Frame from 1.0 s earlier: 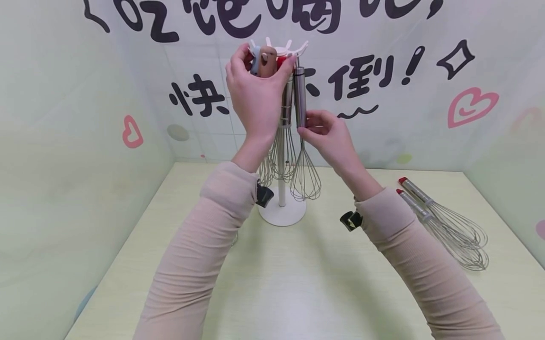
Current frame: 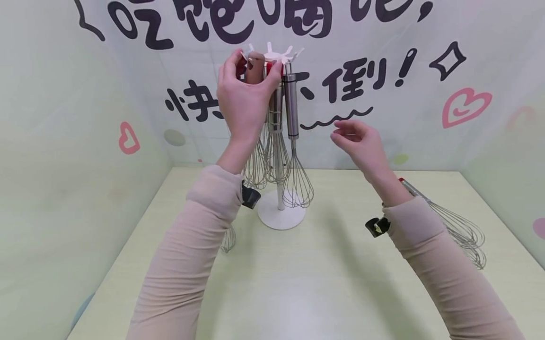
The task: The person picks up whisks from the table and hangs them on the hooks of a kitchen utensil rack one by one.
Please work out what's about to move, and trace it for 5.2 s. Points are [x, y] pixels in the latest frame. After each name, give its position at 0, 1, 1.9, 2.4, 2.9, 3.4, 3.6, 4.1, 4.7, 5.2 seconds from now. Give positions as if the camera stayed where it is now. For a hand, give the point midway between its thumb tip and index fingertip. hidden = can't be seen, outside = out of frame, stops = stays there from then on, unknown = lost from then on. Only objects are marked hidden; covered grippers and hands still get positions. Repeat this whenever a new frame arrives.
red-capped steel whisk: [467, 251] [467, 251] [467, 251] [467, 251] [467, 251] [415, 216] [415, 216] [416, 218] [415, 220] [405, 212]
right hand: [325, 131] [358, 140] [383, 164] [398, 181] [406, 198] [408, 204] [409, 205] [407, 211] [405, 215] [394, 204]

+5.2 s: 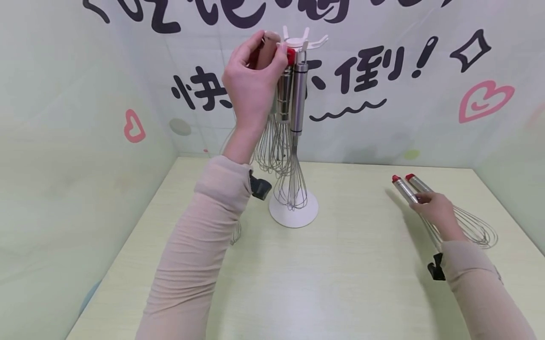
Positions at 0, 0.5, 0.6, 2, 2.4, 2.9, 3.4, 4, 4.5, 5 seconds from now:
red-capped steel whisk: [421, 211] [404, 196] [399, 191] [377, 156] [373, 142] [365, 128] [354, 118] [349, 112] [344, 110] [338, 115]
right hand: [404, 201] [388, 180] [384, 175] [365, 137] [360, 124] [352, 108] [340, 100] [334, 96] [329, 94] [323, 99]

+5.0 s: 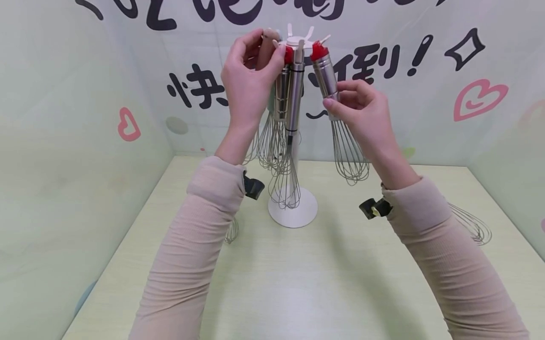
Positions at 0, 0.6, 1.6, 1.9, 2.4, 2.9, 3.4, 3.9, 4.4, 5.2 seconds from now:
red-capped steel whisk: [335, 112] [327, 114] [309, 115] stops
left hand: [266, 42] [266, 41] [267, 41] [268, 41] [276, 46] [272, 42] [265, 41] [266, 41] [266, 41] [261, 40]
right hand: [320, 97] [313, 100] [302, 105] [301, 108] [305, 111] [320, 113] [353, 120] [389, 141] [404, 154] [417, 170]

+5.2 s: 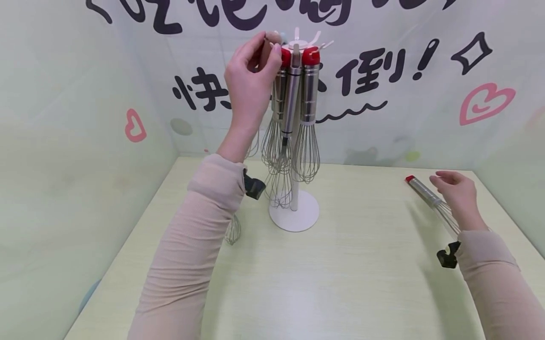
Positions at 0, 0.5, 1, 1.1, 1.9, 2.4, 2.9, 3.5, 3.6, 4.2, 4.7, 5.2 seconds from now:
red-capped steel whisk: [441, 206] [441, 206] [441, 206] [441, 206] [443, 206] [441, 206] [437, 210] [433, 213] [431, 212] [420, 202] [411, 188] [403, 178]
left hand: [264, 42] [264, 41] [264, 42] [263, 42] [268, 46] [275, 45] stops
right hand: [423, 175] [427, 187] [431, 191] [431, 192] [431, 198] [428, 200] [421, 204] [416, 206] [415, 205] [405, 192] [397, 178] [389, 167]

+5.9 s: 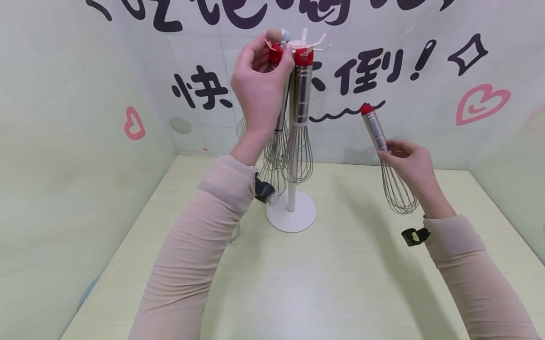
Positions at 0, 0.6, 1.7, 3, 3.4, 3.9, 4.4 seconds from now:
red-capped steel whisk: [386, 157] [379, 139] [366, 122] [343, 123] [338, 123] [328, 123] [319, 122]
right hand: [373, 147] [367, 130] [351, 117] [331, 118] [327, 119] [317, 120] [308, 120]

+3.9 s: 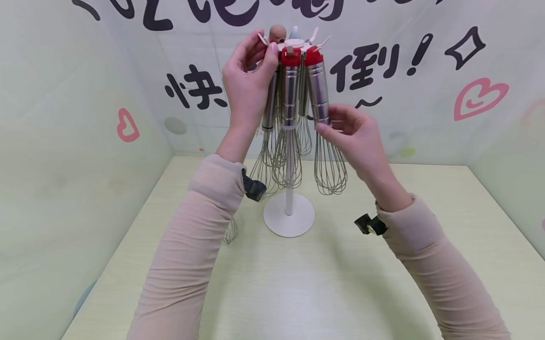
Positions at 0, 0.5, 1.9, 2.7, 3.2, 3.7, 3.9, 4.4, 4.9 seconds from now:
red-capped steel whisk: [323, 122] [313, 121] [307, 122] stops
small white-handled whisk: [231, 230] [231, 230] [231, 230] [231, 230] [231, 230] [231, 230] [229, 206] stops
left hand: [261, 42] [261, 41] [220, 107] [220, 165] [222, 177] [223, 184] [223, 186] [224, 193] [221, 195]
right hand: [312, 119] [303, 118] [314, 93] [320, 43] [310, 35] [309, 33] stops

